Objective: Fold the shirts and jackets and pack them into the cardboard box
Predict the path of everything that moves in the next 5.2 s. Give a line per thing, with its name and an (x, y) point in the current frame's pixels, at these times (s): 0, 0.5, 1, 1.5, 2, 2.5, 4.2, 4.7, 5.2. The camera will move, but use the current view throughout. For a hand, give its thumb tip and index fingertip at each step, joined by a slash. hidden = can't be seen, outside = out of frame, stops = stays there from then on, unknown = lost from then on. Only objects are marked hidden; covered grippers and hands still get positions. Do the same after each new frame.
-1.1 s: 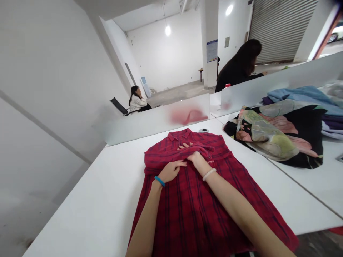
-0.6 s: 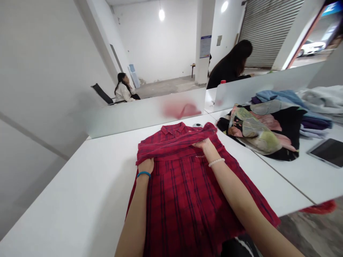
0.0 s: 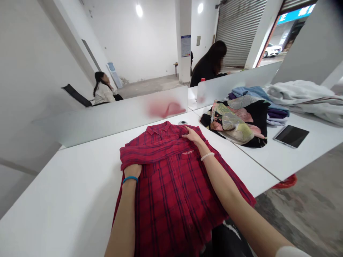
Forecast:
left hand: (139, 158)/(140, 152) (138, 158)/(140, 151) (138, 158)/(138, 153) (138, 158)/(140, 156) (140, 157)/(142, 151) (154, 152)/(149, 145) (142, 220)/(142, 204) outside outside
right hand: (181, 135)/(181, 126) (192, 131)/(190, 135) (195, 133)/(192, 132) (196, 134)/(192, 133) (198, 134)/(192, 133) (173, 138)/(173, 133) (185, 139)/(182, 138) (220, 159)/(212, 156) (267, 219)/(256, 197)

